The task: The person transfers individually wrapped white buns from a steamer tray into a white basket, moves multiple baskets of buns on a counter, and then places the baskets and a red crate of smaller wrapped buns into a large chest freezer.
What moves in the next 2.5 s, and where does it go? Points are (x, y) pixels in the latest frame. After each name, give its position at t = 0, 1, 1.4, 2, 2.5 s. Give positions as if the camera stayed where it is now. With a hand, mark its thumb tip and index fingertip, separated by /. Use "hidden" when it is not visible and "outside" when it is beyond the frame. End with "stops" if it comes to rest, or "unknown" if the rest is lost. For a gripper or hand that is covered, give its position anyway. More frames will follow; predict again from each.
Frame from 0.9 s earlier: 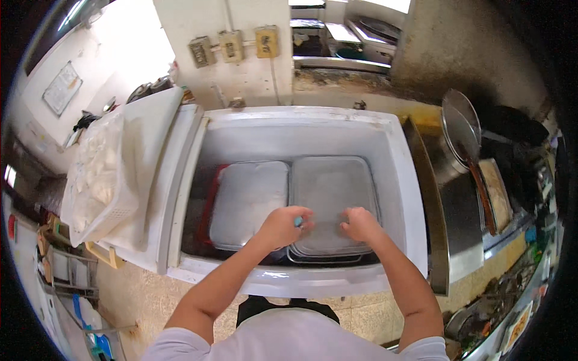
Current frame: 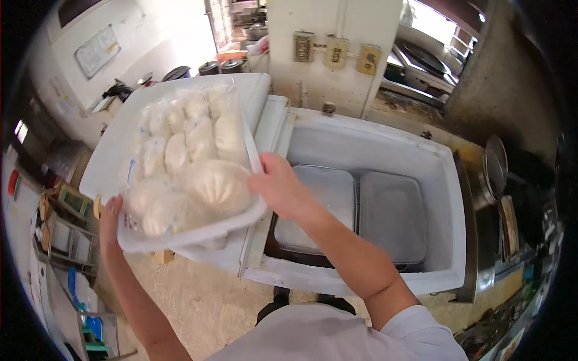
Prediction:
white basket of wrapped buns: (188, 167) (397, 211) (406, 210) stops
left hand: (118, 198)/(119, 198) (370, 223)/(365, 218) (315, 201)/(312, 203) (276, 207)/(271, 215) (285, 197)/(277, 207)
right hand: (250, 184)/(247, 174) (432, 244)/(435, 239) (363, 236)/(363, 224) (332, 238)/(348, 220) (324, 249)/(344, 232)

